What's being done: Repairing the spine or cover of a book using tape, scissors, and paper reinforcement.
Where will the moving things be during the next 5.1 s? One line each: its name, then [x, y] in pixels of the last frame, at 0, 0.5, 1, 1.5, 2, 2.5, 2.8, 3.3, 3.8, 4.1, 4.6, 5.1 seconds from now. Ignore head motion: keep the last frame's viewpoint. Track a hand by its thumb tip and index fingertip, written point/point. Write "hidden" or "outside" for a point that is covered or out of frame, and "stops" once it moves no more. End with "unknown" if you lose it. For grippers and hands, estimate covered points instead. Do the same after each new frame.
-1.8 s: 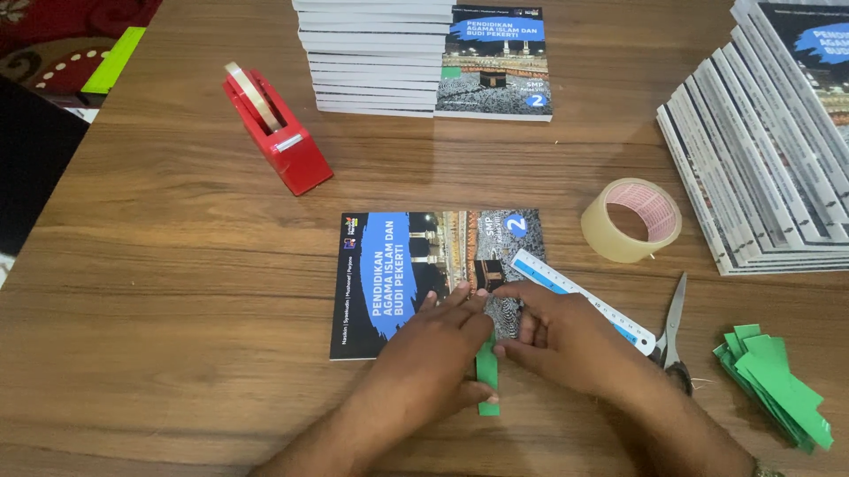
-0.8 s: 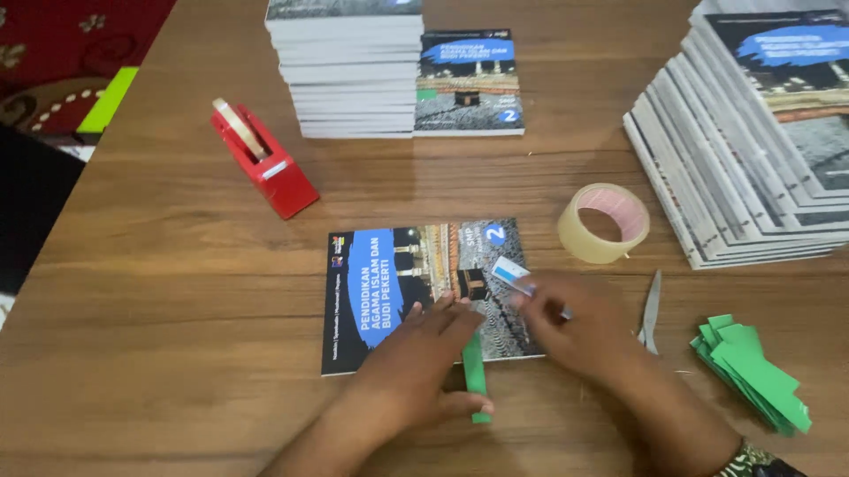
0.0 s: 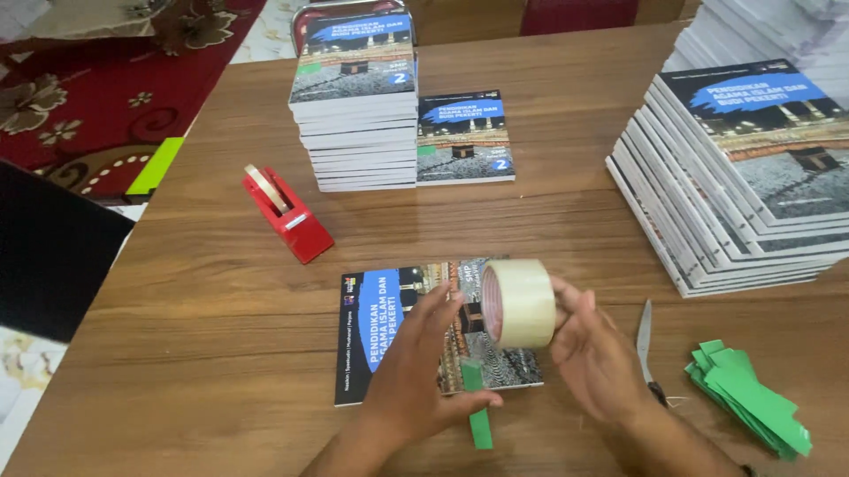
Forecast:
roll of clear packing tape: [519, 303] [492, 334] [483, 330] [495, 339] [486, 349] [474, 349] [500, 331] [496, 344] [486, 340] [476, 343] [474, 346] [478, 350]
left hand: [500, 406]/[463, 297] [484, 388]/[445, 295] [483, 382]/[465, 312] [498, 417]/[446, 294] [491, 410]/[456, 300] [426, 340]/[464, 339] [480, 391]/[441, 291] [483, 395]/[491, 332] [491, 395]/[454, 305] [461, 368]/[448, 303] [410, 316]/[470, 330] [420, 324]/[477, 339]
right hand: [588, 293]/[529, 274] [502, 393]/[500, 332] [507, 377]/[490, 356] [528, 369]/[507, 358] [526, 391]/[496, 372] [512, 397]/[485, 377] [509, 391]/[496, 343] [521, 381]/[489, 340] [516, 382]/[486, 335] [519, 387]/[483, 359] [514, 382]/[487, 353] [515, 390]/[483, 361]

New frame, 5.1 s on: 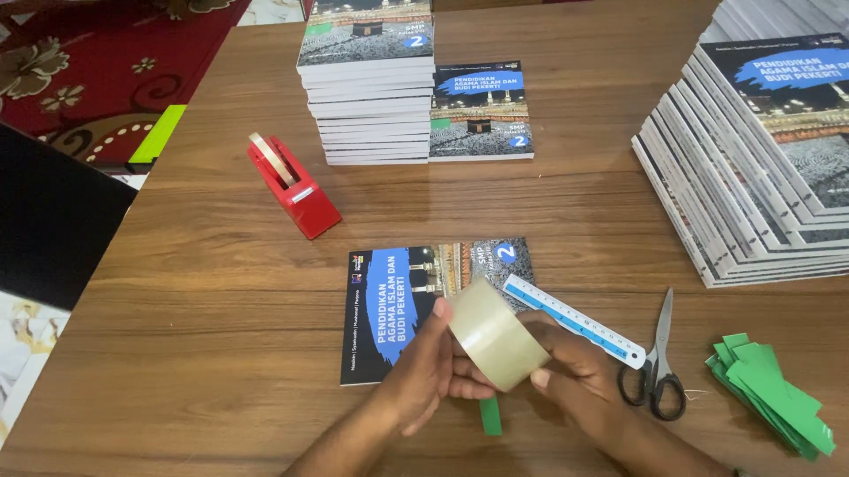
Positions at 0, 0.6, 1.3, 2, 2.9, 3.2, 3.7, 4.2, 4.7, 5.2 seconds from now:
roll of clear packing tape: [496, 335] [491, 341] [505, 318] [495, 324] [502, 323] [502, 325] [501, 325] [498, 322] [512, 312] [517, 312]
left hand: [437, 306]/[494, 323] [428, 293]/[509, 363] [486, 362]/[483, 287] [475, 351]/[474, 302] [498, 376]/[470, 291] [492, 366]/[468, 295] [493, 364]/[466, 296] [476, 343]/[475, 301] [482, 339]/[478, 314] [476, 338]/[476, 322]
right hand: [534, 378]/[502, 346] [523, 389]/[488, 370] [530, 370]/[504, 316] [530, 374]/[499, 340] [543, 361]/[510, 336] [542, 355]/[510, 345] [545, 356]/[511, 339] [516, 369]/[491, 338] [508, 363]/[495, 335] [510, 365]/[496, 334]

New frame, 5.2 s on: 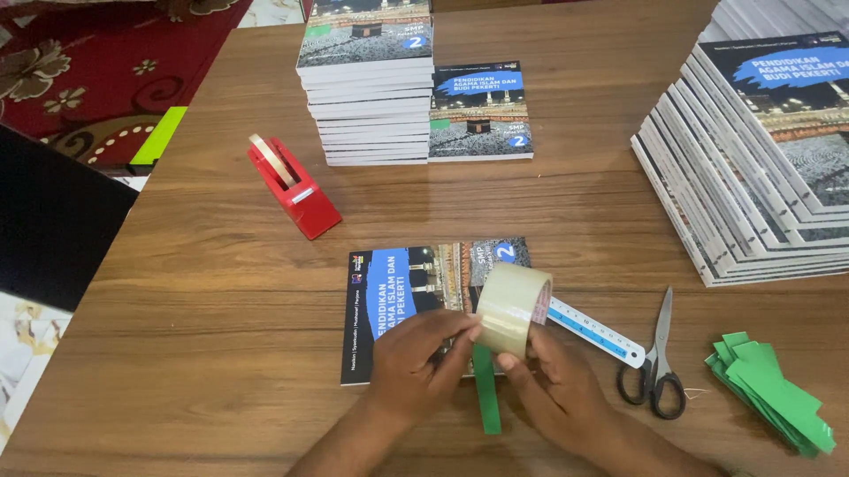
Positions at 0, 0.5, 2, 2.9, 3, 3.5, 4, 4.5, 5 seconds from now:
roll of clear packing tape: [513, 310] [520, 312] [519, 307] [515, 304] [513, 303] [511, 307] [505, 312] [507, 307] [489, 320]
left hand: [472, 336]/[472, 320] [468, 335]/[474, 325] [475, 334]/[474, 323] [473, 342]/[467, 338] [476, 341]/[475, 340] [482, 338]/[472, 328] [479, 337]/[483, 335] [474, 333]/[475, 322] [483, 346]/[487, 346]
right hand: [506, 363]/[492, 332] [506, 368]/[495, 346] [510, 365]/[496, 335] [514, 360]/[502, 338] [512, 353]/[499, 323] [511, 359]/[498, 326] [510, 361]/[491, 318] [514, 360]/[505, 305] [518, 355]/[511, 308]

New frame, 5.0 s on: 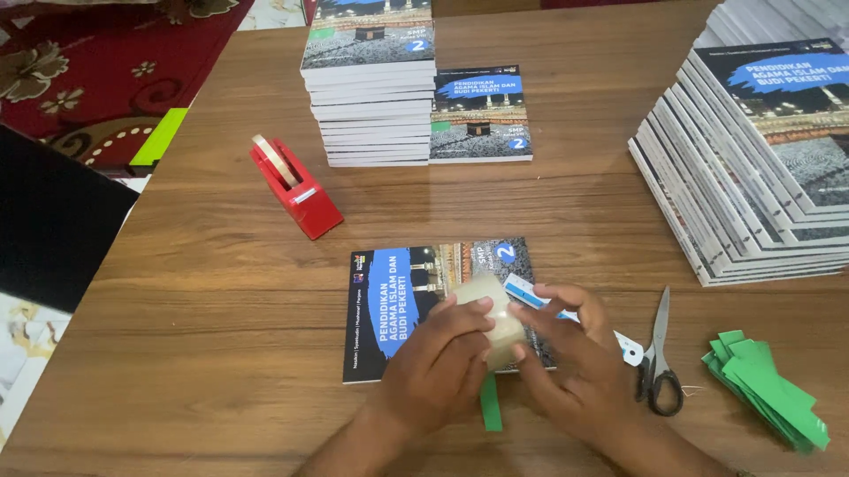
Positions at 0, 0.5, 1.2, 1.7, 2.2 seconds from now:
roll of clear packing tape: [491, 319] [500, 347] [516, 386] [516, 382] [515, 377]
left hand: [485, 345]/[489, 345] [493, 365]/[492, 363] [505, 377]/[498, 388] unknown
right hand: [519, 354]/[512, 308] [517, 368]/[514, 363] [520, 409]/[530, 403] unknown

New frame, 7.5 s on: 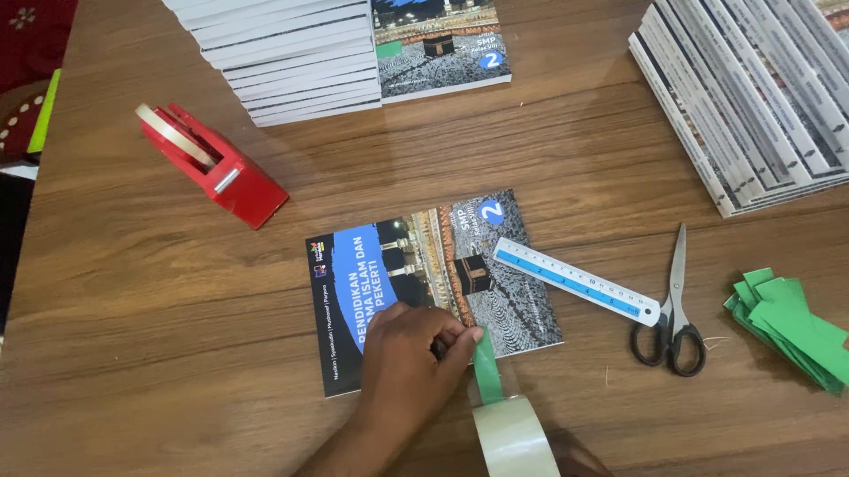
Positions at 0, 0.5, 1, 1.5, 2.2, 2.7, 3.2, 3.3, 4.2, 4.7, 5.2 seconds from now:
roll of clear packing tape: [517, 444] [516, 444] [523, 447] [523, 454] [522, 453] [523, 450] [523, 449] [523, 450] [525, 472] [521, 466] [524, 473]
left hand: [475, 337]/[458, 350] [475, 335]/[458, 347] [468, 334]/[459, 327] [469, 423]/[499, 359] [470, 400]/[496, 353] [462, 381]/[465, 328] [478, 353]/[479, 337] [480, 354]/[476, 347] [488, 376]/[489, 358] [477, 359]/[477, 354] [478, 361]/[479, 360]

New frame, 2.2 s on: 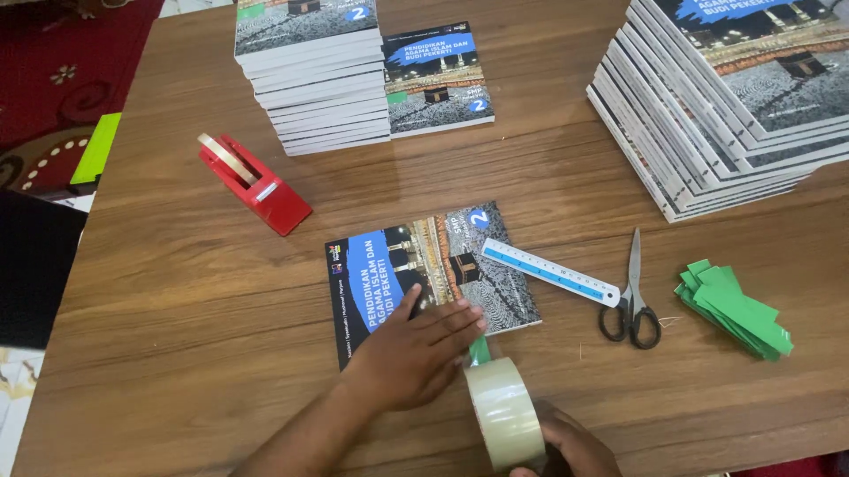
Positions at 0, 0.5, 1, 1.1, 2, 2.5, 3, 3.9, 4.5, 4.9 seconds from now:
left hand: [459, 362]/[479, 321] [452, 342]/[454, 299] [465, 324]/[466, 312] [467, 325]/[464, 320] [473, 338]/[474, 326] [464, 328]/[465, 326] [465, 328]/[466, 330] [464, 315]/[456, 327] [467, 309]/[450, 320] [450, 366]/[444, 310]
right hand: [510, 476]/[513, 426] [508, 475]/[511, 426] [504, 475]/[509, 427] [505, 476]/[510, 428] outside/[499, 422] outside/[498, 421] outside/[499, 420] outside/[502, 421] outside/[504, 424] [526, 459]/[512, 419]

